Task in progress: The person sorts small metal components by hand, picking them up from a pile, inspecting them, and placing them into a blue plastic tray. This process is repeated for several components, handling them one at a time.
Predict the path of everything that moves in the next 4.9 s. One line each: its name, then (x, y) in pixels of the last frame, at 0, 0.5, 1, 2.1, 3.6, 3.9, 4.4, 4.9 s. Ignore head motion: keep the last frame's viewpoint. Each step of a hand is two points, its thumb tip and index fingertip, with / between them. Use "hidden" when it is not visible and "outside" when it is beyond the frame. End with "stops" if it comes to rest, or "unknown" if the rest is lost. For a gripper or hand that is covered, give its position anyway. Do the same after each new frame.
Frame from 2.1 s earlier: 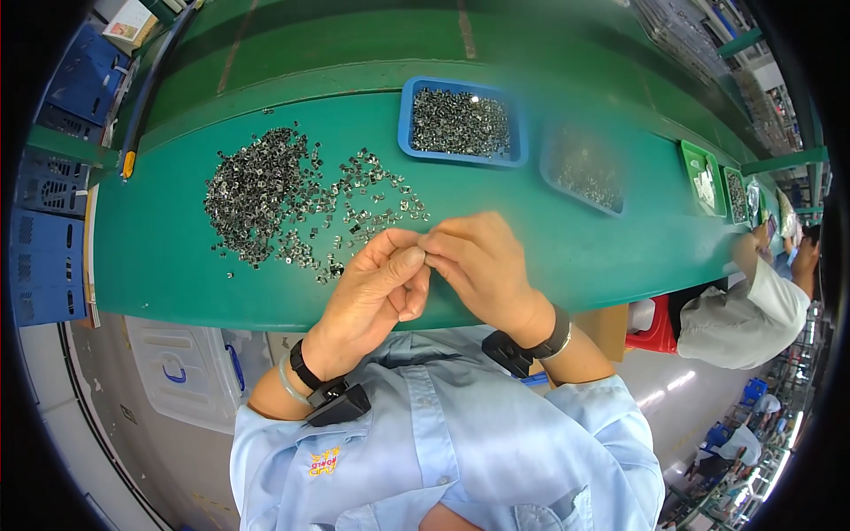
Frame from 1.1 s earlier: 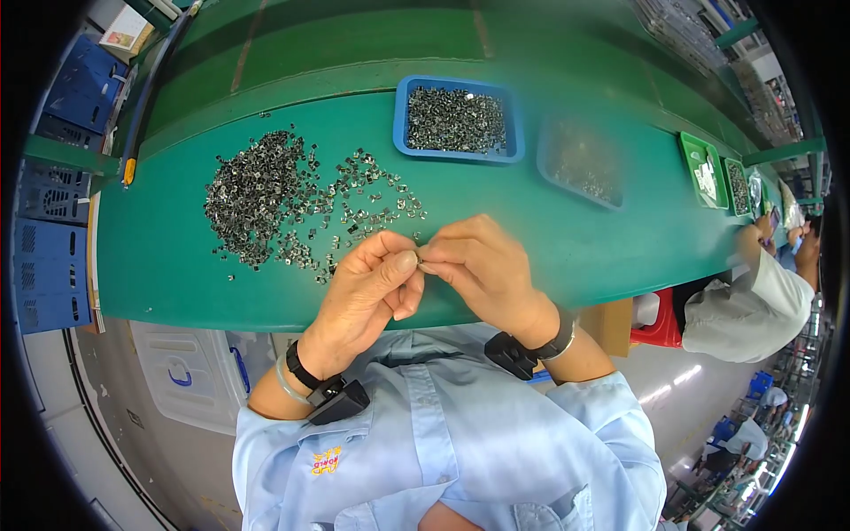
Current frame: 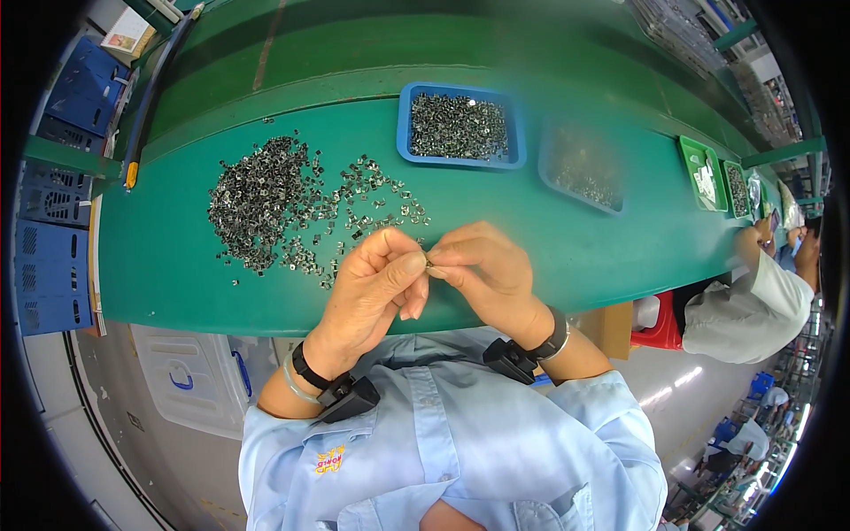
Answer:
left hand: (414, 254)/(417, 262) (416, 252)/(421, 262) (415, 252)/(422, 263) (413, 259)/(422, 269) (353, 236)/(368, 237) (371, 248)/(385, 248) (394, 252)/(405, 248) (405, 247)/(417, 246)
right hand: (433, 269)/(436, 259) (435, 267)/(438, 257) (435, 269)/(439, 259) (435, 275)/(438, 265) (465, 136)/(467, 122) (439, 224)/(433, 213) (439, 228)/(436, 217) (430, 260)/(424, 244)

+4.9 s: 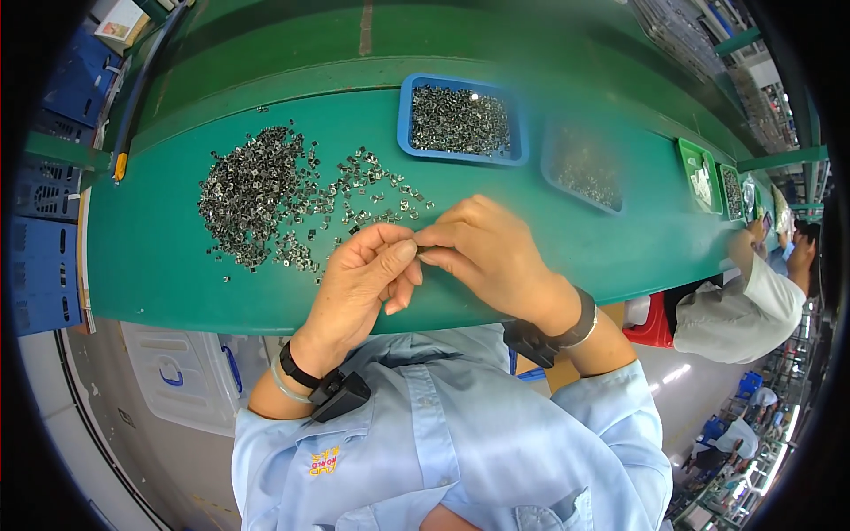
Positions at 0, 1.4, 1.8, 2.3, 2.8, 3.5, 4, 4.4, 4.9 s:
small dark metal component: (418, 247) (420, 251) (427, 252) (431, 269) (434, 264) (438, 262) (442, 256) (438, 261) (433, 258)
left hand: (406, 244)/(418, 243) (404, 250)/(412, 254) (411, 250)/(415, 259) (408, 255)/(425, 265) (417, 251)/(423, 264) (422, 249)/(431, 268) (427, 256)/(432, 265) (421, 259)/(428, 262) (416, 253)/(423, 262)
right hand: (431, 257)/(426, 241) (432, 263)/(430, 251) (439, 263)/(437, 253) (438, 274)/(438, 263) (437, 271)/(440, 262) (440, 266)/(442, 259) (444, 263)/(446, 253) (439, 268)/(442, 259) (436, 264)/(437, 257)

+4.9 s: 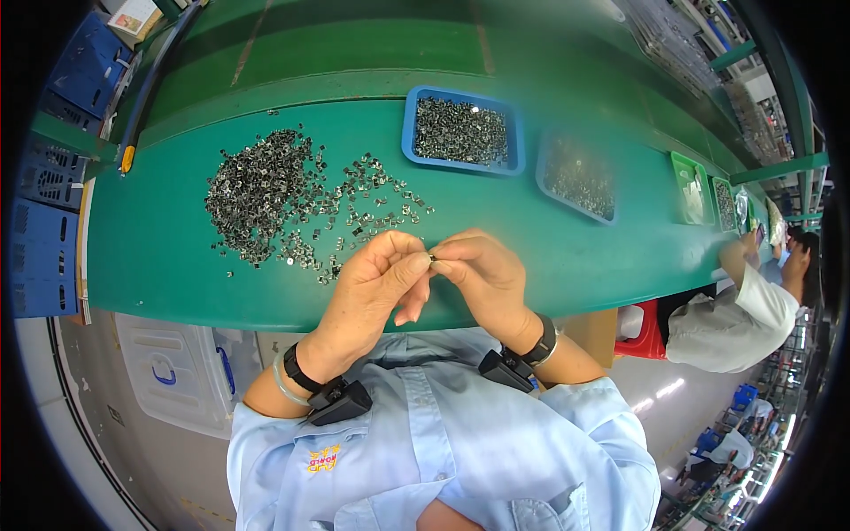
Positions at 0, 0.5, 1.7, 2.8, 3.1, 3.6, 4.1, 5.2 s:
small dark metal component: hidden hidden hidden (427, 239) (420, 249) (409, 250) (414, 248) (430, 258)
left hand: (418, 252)/(424, 262) (418, 253)/(425, 254) (433, 272)/(443, 251) (408, 248)/(416, 241) (406, 241)/(421, 252) (394, 241)/(414, 253) (397, 243)/(413, 249) (408, 250)/(421, 254)
right hand: (436, 264)/(436, 257) (445, 250)/(438, 241) (451, 258)/(426, 256) (440, 248)/(441, 227) (430, 261)/(432, 244) (423, 263)/(421, 244) (429, 261)/(428, 246) (436, 267)/(439, 254)

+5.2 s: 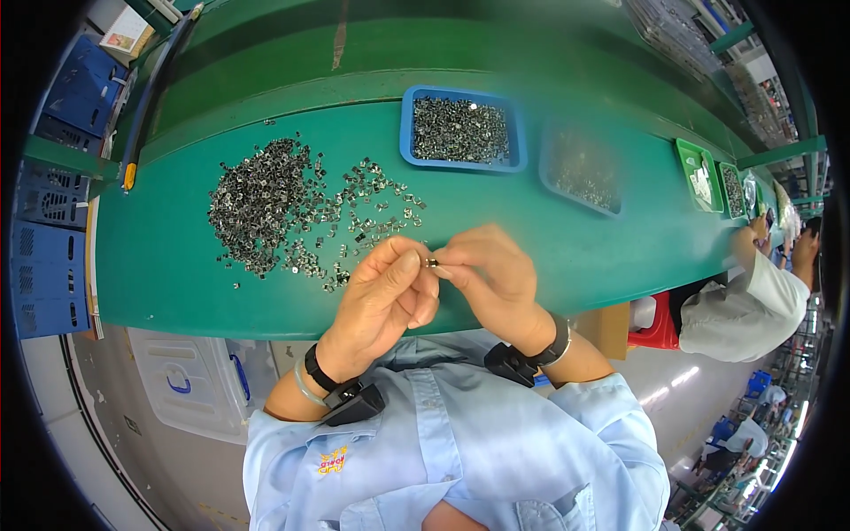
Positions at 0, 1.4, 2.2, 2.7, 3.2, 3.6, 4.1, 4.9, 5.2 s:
left hand: (408, 256)/(422, 259) (412, 251)/(431, 265) (424, 263)/(430, 259) (424, 261)/(431, 258) (430, 258)/(434, 257) (427, 257)/(431, 256) (367, 244)/(376, 234) (405, 254)/(418, 250) (404, 256)/(422, 259)
right hand: (438, 271)/(440, 258) (444, 275)/(444, 264) (441, 270)/(443, 260) (442, 268)/(444, 258) (447, 260)/(444, 250) (442, 262)/(441, 250) (477, 126)/(479, 119) (432, 263)/(429, 249) (428, 272)/(427, 256)

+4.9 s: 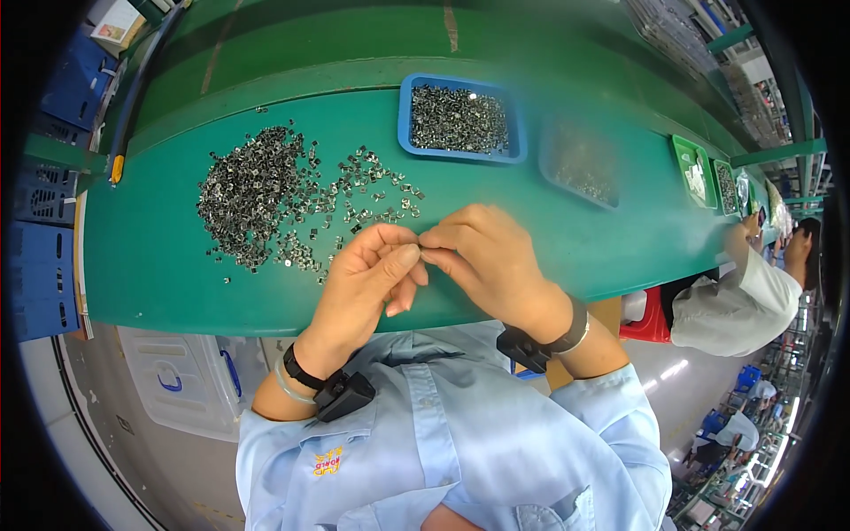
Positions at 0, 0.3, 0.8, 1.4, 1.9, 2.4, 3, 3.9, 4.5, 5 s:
small dark metal component: (421, 247) (424, 256) (415, 255) (421, 258) (423, 260) (431, 259) (435, 278) (452, 217) hidden hidden
small dark metal component: hidden hidden hidden hidden hidden hidden hidden hidden (422, 191) (423, 246)
left hand: (407, 246)/(419, 242) (406, 248)/(424, 251) (397, 246)/(417, 256) (407, 249)/(420, 256) (411, 250)/(419, 261) (414, 251)/(422, 260) (419, 265)/(424, 274) (405, 238)/(419, 246) (368, 243)/(383, 243) (409, 239)/(420, 240)
right hand: (433, 255)/(432, 241) (429, 264)/(429, 247) (425, 269)/(425, 251) (430, 264)/(433, 250) (432, 269)/(432, 258) (441, 268)/(443, 256) (442, 280)/(445, 268) (461, 216)/(467, 203) (431, 199)/(435, 188) (434, 252)/(433, 237)

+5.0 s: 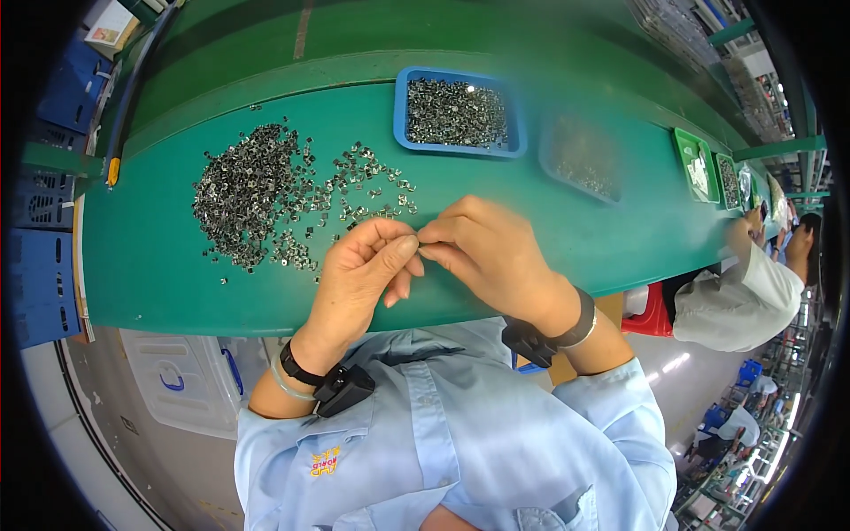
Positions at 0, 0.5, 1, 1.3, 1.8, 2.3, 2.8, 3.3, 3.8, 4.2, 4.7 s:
small dark metal component: (420, 244) (425, 247) (429, 277) (433, 275) (436, 268) (437, 277) (438, 271) (441, 268) hidden hidden hidden
left hand: (406, 237)/(417, 238) (409, 244)/(423, 245) (413, 269)/(415, 273) (418, 271)/(415, 272) (411, 258)/(428, 265) (417, 263)/(426, 271) (425, 259)/(426, 270) (431, 258)/(431, 266) (372, 252)/(384, 259) (377, 241)/(395, 240) (411, 211)/(426, 201)
right hand: (432, 250)/(430, 236) (434, 257)/(438, 244) (431, 285)/(435, 271) (435, 284)/(439, 269) (443, 273)/(442, 262) (443, 282)/(444, 271) (443, 277)/(444, 268) (442, 275)/(446, 263) (440, 160)/(442, 144) (423, 202)/(426, 194) (436, 211)/(439, 206)

